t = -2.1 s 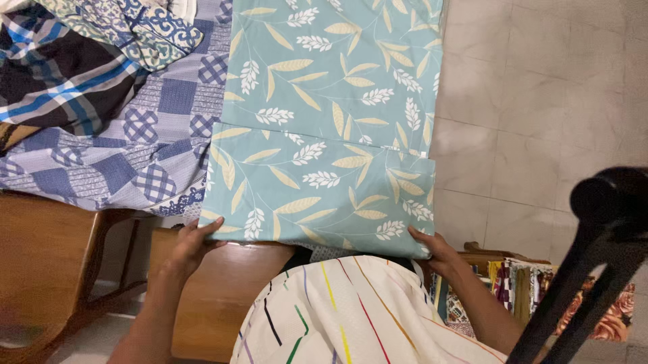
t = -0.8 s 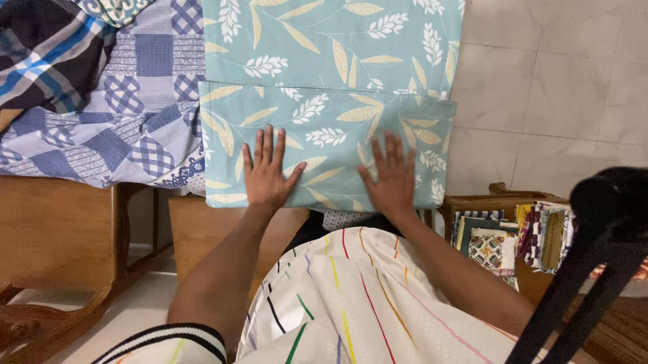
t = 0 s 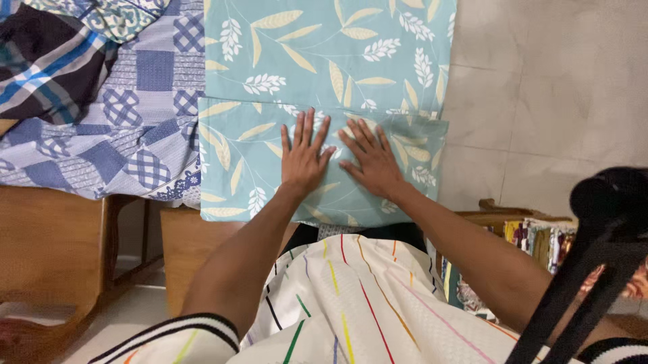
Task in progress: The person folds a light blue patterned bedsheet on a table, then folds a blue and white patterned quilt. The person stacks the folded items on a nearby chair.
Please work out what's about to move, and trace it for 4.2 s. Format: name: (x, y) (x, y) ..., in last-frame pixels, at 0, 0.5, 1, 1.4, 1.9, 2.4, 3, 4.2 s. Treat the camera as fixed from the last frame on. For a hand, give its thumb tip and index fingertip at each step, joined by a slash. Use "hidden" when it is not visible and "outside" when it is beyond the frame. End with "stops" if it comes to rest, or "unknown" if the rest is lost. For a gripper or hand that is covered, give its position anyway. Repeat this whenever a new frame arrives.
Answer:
light blue leaf-patterned bedsheet: (328, 96) (308, 83) (297, 54) (289, 47) (297, 54) (296, 69) (309, 81) (318, 68)
left hand: (336, 146)/(327, 115) (293, 130)/(267, 106) (326, 143)/(310, 115) (325, 145)/(309, 119) (332, 143)/(299, 130) (326, 172)/(285, 165) (352, 161)/(310, 157) (419, 98)/(359, 64)
right hand: (341, 163)/(342, 130) (347, 139)/(349, 105) (335, 127)/(320, 106) (327, 123)/(311, 110) (328, 138)/(306, 117) (354, 81)/(347, 42) (420, 52)/(423, 10) outside

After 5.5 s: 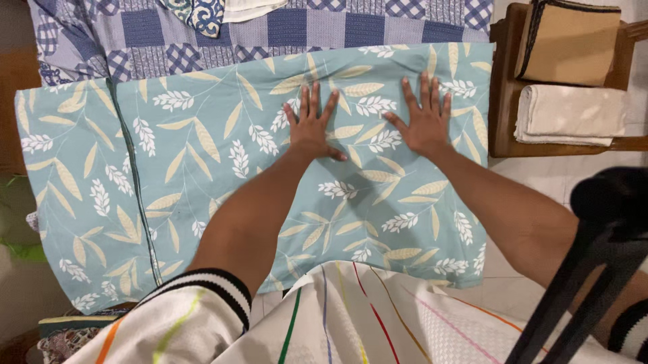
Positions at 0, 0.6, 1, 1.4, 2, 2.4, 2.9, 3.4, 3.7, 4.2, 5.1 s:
light blue leaf-patterned bedsheet: (268, 172) (267, 173) (271, 181) (275, 189) (284, 209) (285, 221) (304, 254) (350, 271) (373, 267) (368, 260) (334, 305)
left hand: (344, 164)/(335, 91) (323, 129)/(289, 69) (295, 176)/(259, 155) (341, 260)/(313, 233) (351, 267)/(335, 237) (384, 298)/(376, 272) (514, 316)/(488, 281) (543, 286)/(536, 276) (545, 318)/(537, 308) (544, 354)/(532, 337) outside
right hand: (387, 114)/(405, 78) (436, 76)/(470, 44) (484, 177)/(485, 179) (494, 244)/(488, 247) (512, 258)/(505, 247) (515, 224)/(512, 210) (517, 221)/(508, 209) (540, 240)/(524, 242) (536, 149)/(514, 148) (530, 72)/(512, 64) (415, 102)/(398, 99)

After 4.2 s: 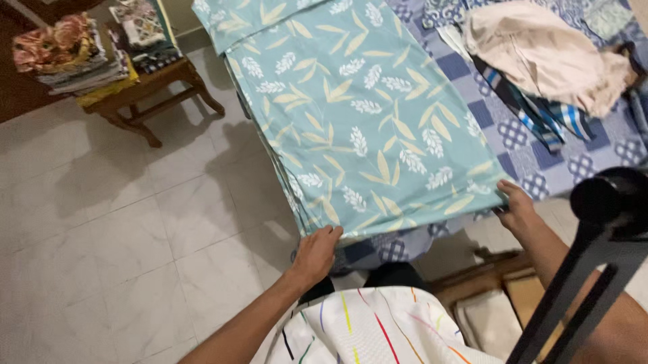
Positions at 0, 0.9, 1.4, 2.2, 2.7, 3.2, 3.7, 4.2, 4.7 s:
light blue leaf-patterned bedsheet: (349, 111) (329, 75) (286, 25) (251, 13) outside (246, 8) (252, 11) (244, 5) outside
left hand: (326, 250)/(338, 234) (258, 169)/(251, 169) (176, 18)/(175, 28) outside outside/(157, 10) outside (165, 20)/(134, 12) (158, 60)/(149, 76) (152, 67)/(155, 68)
right hand: (500, 188)/(498, 183) (463, 102)/(457, 100) outside outside (345, 3)/(353, 11) outside (327, 9)/(345, 7) (341, 47)/(350, 61) (336, 34)/(342, 38)

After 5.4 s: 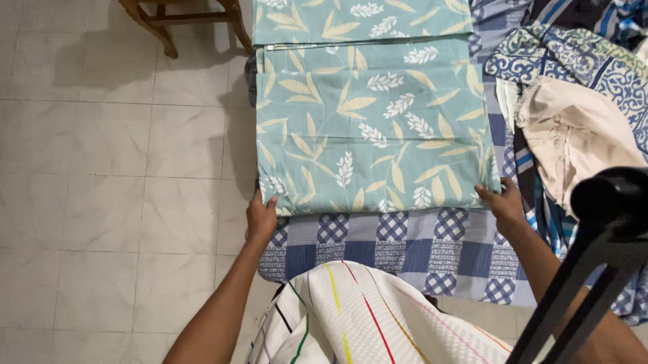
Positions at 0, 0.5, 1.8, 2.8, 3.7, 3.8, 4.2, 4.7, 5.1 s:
light blue leaf-patterned bedsheet: (373, 106) (376, 119) (443, 133) (396, 157) (393, 143) stops
left hand: (276, 196)/(270, 190) (335, 191)/(335, 164) (353, 151)/(340, 115) (349, 121)/(339, 90) (303, 282)/(286, 245) (303, 291)/(288, 253) (303, 311)/(296, 272) (267, 360)/(279, 311) (200, 336)/(215, 303)
right hand: (477, 187)/(491, 178) (345, 192)/(352, 165) (514, 205)/(543, 202) (463, 153)/(487, 143) (426, 253)/(449, 228) (427, 258)/(451, 233) (430, 281)/(456, 259) (300, 340)/(321, 313) (280, 337)/(306, 321)

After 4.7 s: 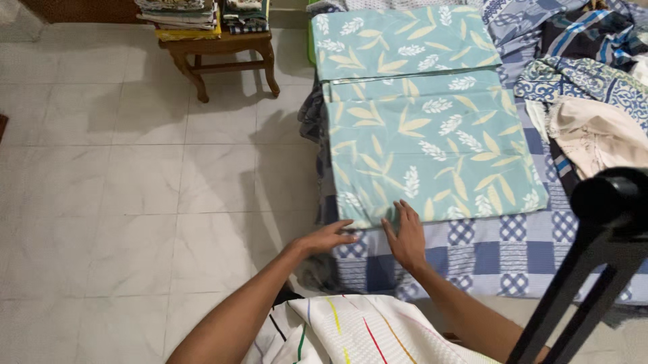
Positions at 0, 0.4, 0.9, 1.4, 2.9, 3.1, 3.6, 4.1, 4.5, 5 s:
light blue leaf-patterned bedsheet: (423, 113) (423, 113) (423, 113) (423, 113) (439, 83) (442, 81) (450, 91) (465, 133) (455, 145) (466, 146)
left hand: (357, 239)/(352, 220) (296, 228)/(296, 216) (329, 156)/(330, 151) (337, 88)/(339, 85) (454, 4)/outside (467, 10)/(497, 11) (521, 40)/(528, 40) (595, 122)/(603, 120) (535, 129)/(566, 134) (522, 51)/(542, 45)
right hand: (384, 220)/(398, 203) (367, 222)/(382, 215) (374, 171)/(387, 169) (367, 89)/(384, 95) (433, 23)/(459, 22) (440, 28)/(464, 28) (462, 52)/(482, 69) (504, 138)/(524, 150) (487, 180)/(498, 194) (450, 211)/(446, 225)

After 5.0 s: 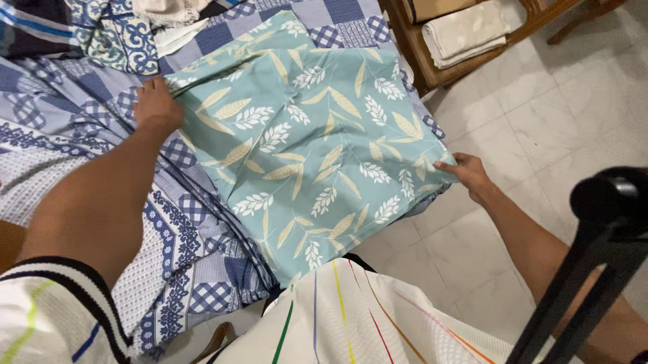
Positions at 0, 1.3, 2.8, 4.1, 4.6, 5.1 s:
light blue leaf-patterned bedsheet: (309, 150) (322, 149) (328, 147) (346, 139) (331, 140) (305, 152)
left hand: (174, 106)/(160, 80) (183, 66)/(185, 73) (282, 50)/(249, 28) (312, 28)/(303, 23) (228, 92)/(214, 74) (169, 85)/(164, 86)
right hand: (435, 165)/(441, 164) (486, 157)/(487, 156) (485, 173)/(481, 174) (494, 151)/(497, 151) (403, 194)/(419, 201) (339, 251)/(342, 253)

